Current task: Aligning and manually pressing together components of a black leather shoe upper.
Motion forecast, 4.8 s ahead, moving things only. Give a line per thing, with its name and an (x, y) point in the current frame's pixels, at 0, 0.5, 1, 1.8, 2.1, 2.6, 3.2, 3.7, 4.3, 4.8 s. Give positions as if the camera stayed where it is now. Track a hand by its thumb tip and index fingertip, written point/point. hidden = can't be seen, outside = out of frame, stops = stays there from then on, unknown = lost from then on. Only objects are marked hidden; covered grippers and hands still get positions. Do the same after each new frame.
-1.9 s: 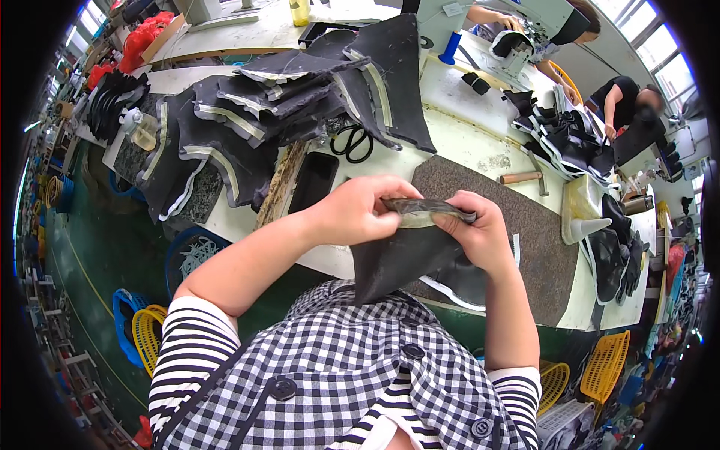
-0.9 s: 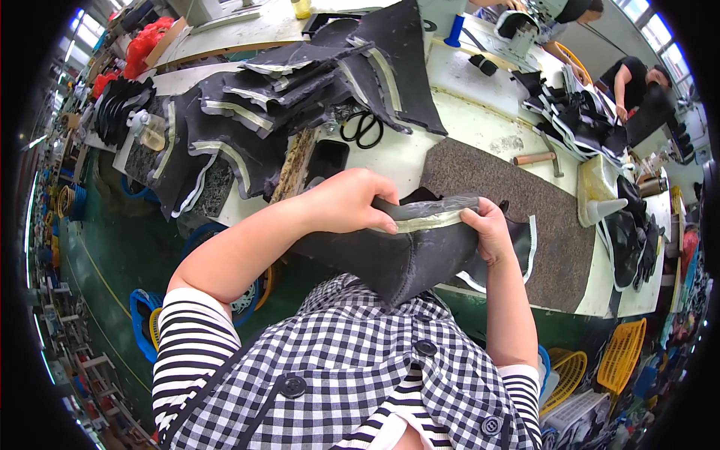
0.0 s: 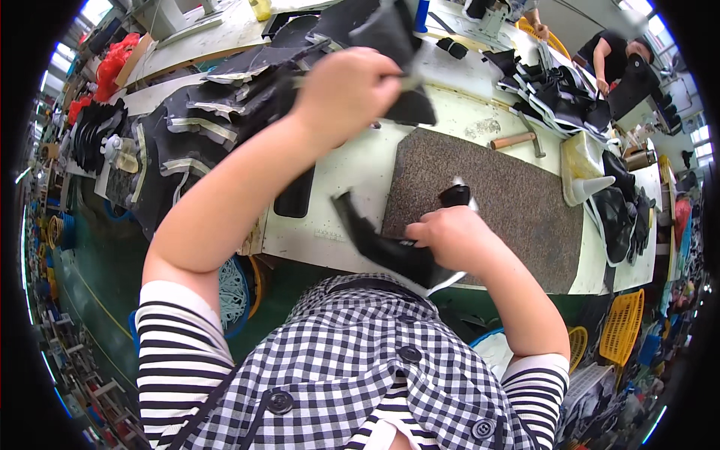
grey and black fleece shoe lining: (388, 51) (442, 193) (440, 186) (435, 133) (469, 155) (456, 158) (451, 163) (448, 171) (477, 187) (448, 196)
black leather shoe upper with white trim: (407, 254) (419, 267) (404, 267) (371, 255) (367, 272) (388, 275) (399, 272) (414, 275) (410, 275) (382, 280)
left hand: (395, 80)/(393, 73) (408, 174)/(404, 169) (416, 228)/(415, 218) (415, 192)/(425, 183) (428, 208)/(428, 202) (417, 234)/(418, 205) (416, 233)/(415, 208) (419, 235)/(424, 219) (389, 232)/(393, 214) (394, 237)/(395, 220)
right hand: (430, 246)/(420, 241) (432, 264)/(436, 253) (447, 244)/(453, 235) (451, 236)/(462, 222) (459, 239)/(474, 217) (451, 234)/(465, 218) (449, 235)/(463, 221) (447, 239)/(465, 201) (451, 235)/(457, 220) (454, 241)/(457, 222)

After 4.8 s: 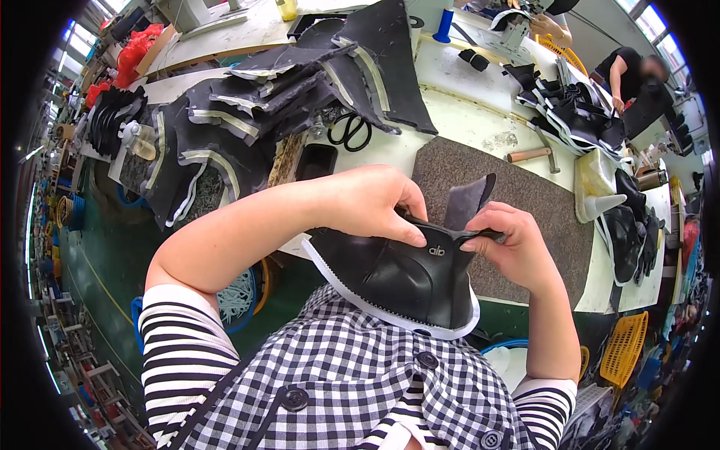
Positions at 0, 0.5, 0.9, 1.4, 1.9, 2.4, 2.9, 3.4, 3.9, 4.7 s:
grey and black fleece shoe lining: (466, 205) (457, 208) (445, 207) (438, 212) (433, 207) (440, 199) (424, 198) (405, 205) (398, 206) (423, 188)
black leather shoe upper with white trim: (403, 279) (402, 288) (394, 287) (394, 292) (390, 286) (394, 282) (384, 286) (399, 277) (396, 277) (396, 266)
left hand: (411, 241)/(413, 225) (408, 248)/(417, 224) (397, 251)/(402, 227) (381, 260)/(410, 227) (406, 238)/(416, 235) (411, 228)/(417, 227) (406, 259)/(425, 215) (379, 272)/(388, 241) (376, 280)/(385, 249) (388, 225)/(396, 211)
right hand: (468, 249)/(472, 230) (446, 264)/(458, 250) (444, 262)/(455, 248) (432, 279)/(442, 254) (426, 278)/(436, 253) (427, 266)/(442, 253) (427, 256)/(436, 252) (437, 265)/(444, 251) (422, 252)/(422, 239) (427, 248)/(439, 228)

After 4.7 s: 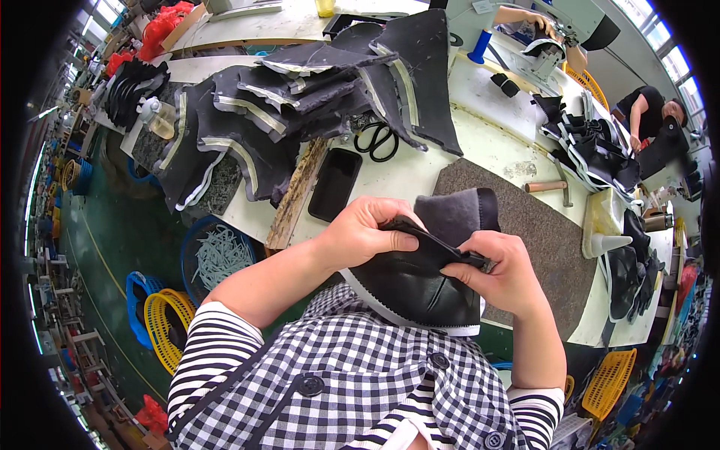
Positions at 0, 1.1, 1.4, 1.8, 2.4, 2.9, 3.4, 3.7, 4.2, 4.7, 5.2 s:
grey and black fleece shoe lining: (452, 216) (430, 216) (428, 237) (425, 208) (446, 215) (450, 223) (451, 205) (426, 194) (443, 189) (483, 195) (488, 195)
black leather shoe upper with white trim: (416, 287) (398, 291) (390, 290) (406, 281) (401, 296) (405, 289) (424, 292) (411, 267) (407, 268) (438, 269) (448, 275)
left hand: (414, 247)/(424, 234) (428, 232)/(431, 245) (426, 217)/(426, 232) (419, 215)/(420, 232) (423, 251)/(426, 247) (401, 246)/(410, 237) (410, 262)/(413, 243) (381, 228)/(394, 222) (421, 204)/(407, 214) (459, 216)/(445, 215) (440, 230)/(452, 219)
right hand: (447, 273)/(461, 255) (438, 264)/(436, 248) (441, 266)/(443, 258) (455, 245)/(456, 225) (441, 283)/(458, 269) (450, 278)/(463, 259) (433, 258)/(441, 245) (447, 247)/(458, 204) (431, 227)/(444, 220) (479, 235)/(493, 226) (482, 236)/(506, 226)

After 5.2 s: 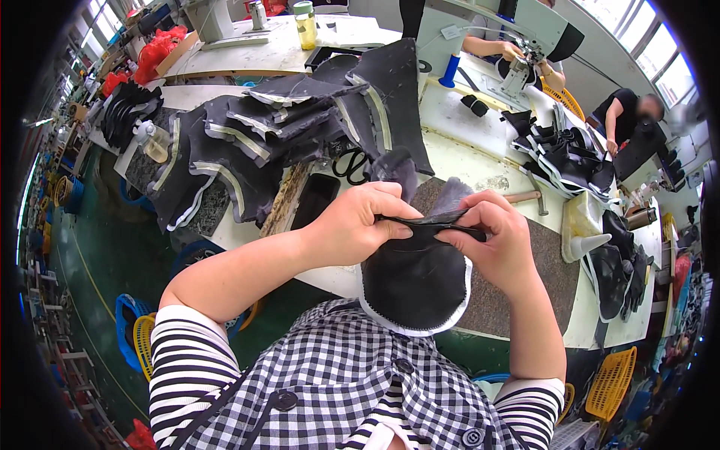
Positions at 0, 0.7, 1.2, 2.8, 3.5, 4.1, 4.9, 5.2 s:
grey and black fleece shoe lining: (446, 200) (432, 192) (425, 203) (397, 202) (381, 195) (391, 205) (396, 215) (398, 208)
black leather shoe upper with white trim: (414, 276) (391, 270) (389, 276) (388, 278) (389, 273) (385, 269) (394, 281) (397, 280)
left hand: (404, 235)/(414, 224) (395, 217)/(397, 202) (388, 224)/(388, 216) (386, 229)/(388, 222) (383, 211)/(377, 212) (359, 229)/(364, 224) (391, 259)/(362, 244) (410, 241)/(388, 236)
right hand: (444, 238)/(466, 227) (429, 232)/(448, 210) (415, 237)/(429, 223) (402, 213)/(413, 208) (389, 208)/(397, 204) (401, 228)/(407, 215) (411, 199)/(405, 214) (408, 197)/(400, 211)

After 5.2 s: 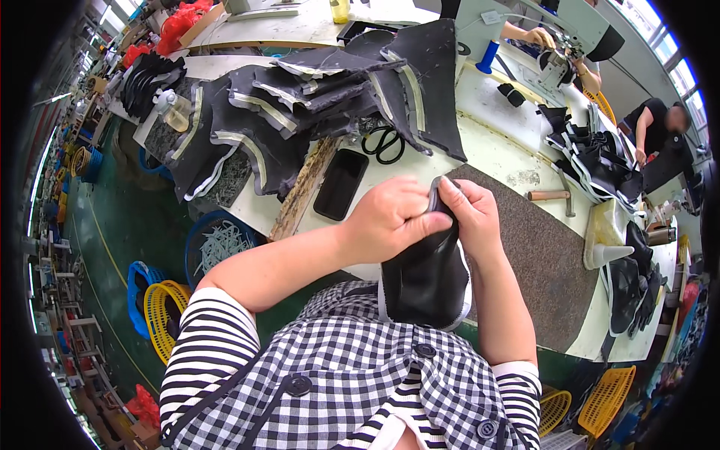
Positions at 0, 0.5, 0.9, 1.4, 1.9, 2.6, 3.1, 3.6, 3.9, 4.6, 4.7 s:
grey and black fleece shoe lining: (434, 193) (435, 188) (442, 184) (448, 177) (443, 193) (445, 222) (457, 224) (434, 257) (430, 249) (415, 251) (419, 255)
black leather shoe upper with white trim: (425, 270) (421, 260) (422, 257) (424, 262) (422, 256) (410, 275) (417, 249) (423, 303) (425, 292) (405, 281) (414, 289)
left hand: (444, 231)/(421, 223) (421, 223)/(406, 216) (426, 201)/(423, 211) (428, 184)/(426, 184) (387, 245)/(387, 232) (375, 261)/(392, 246) (387, 232)/(408, 214) (411, 293)/(429, 268) (415, 286)/(428, 272) (368, 250)/(351, 230) (376, 251)/(368, 237)
right hand: (445, 183)/(435, 197) (454, 178)/(443, 194) (458, 181)/(454, 201) (456, 182)/(451, 202) (476, 178)/(467, 197) (457, 264)/(449, 230) (470, 279)/(469, 272) (445, 309)/(446, 299) (440, 267)/(451, 236) (452, 257)/(453, 245) (458, 260)/(457, 247)

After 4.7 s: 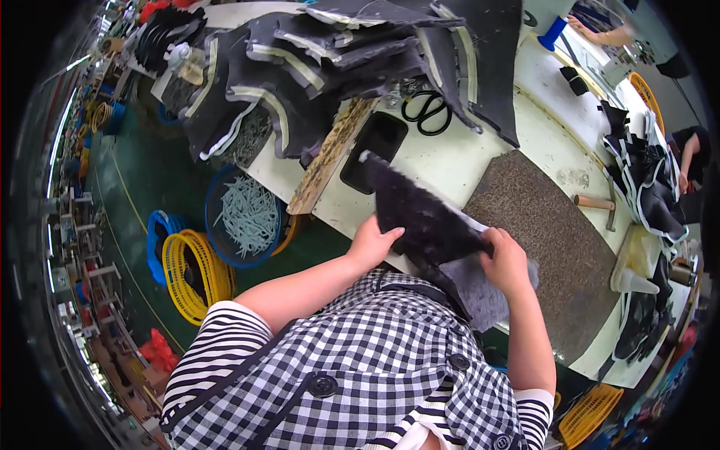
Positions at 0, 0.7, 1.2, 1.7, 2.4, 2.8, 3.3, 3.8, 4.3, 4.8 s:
grey and black fleece shoe lining: (448, 242) (461, 263) (453, 265) (459, 272) (473, 277) (477, 275) (461, 290) (471, 271) (469, 274) (471, 277)
black leather shoe upper with white trim: (436, 279) (439, 201) (438, 207) (441, 215) (457, 311) (455, 303) (500, 277) (500, 248) stops
left hand: (402, 231)/(395, 214) (425, 251)/(432, 239) (421, 233)/(422, 224) (420, 238)/(423, 230) (417, 232)/(401, 194) (454, 268)/(483, 236) (465, 257)/(487, 240) (465, 258)/(474, 239) (456, 252)/(476, 250) (462, 255)/(479, 237)
right hand: (488, 255)/(490, 241) (452, 236)/(459, 222) (458, 242)/(466, 235) (459, 241)/(472, 231) (501, 281)/(506, 274) (510, 300)/(540, 296) (483, 336)/(485, 324) (515, 308)/(518, 307) (512, 302)/(523, 299) (514, 278)/(529, 258)

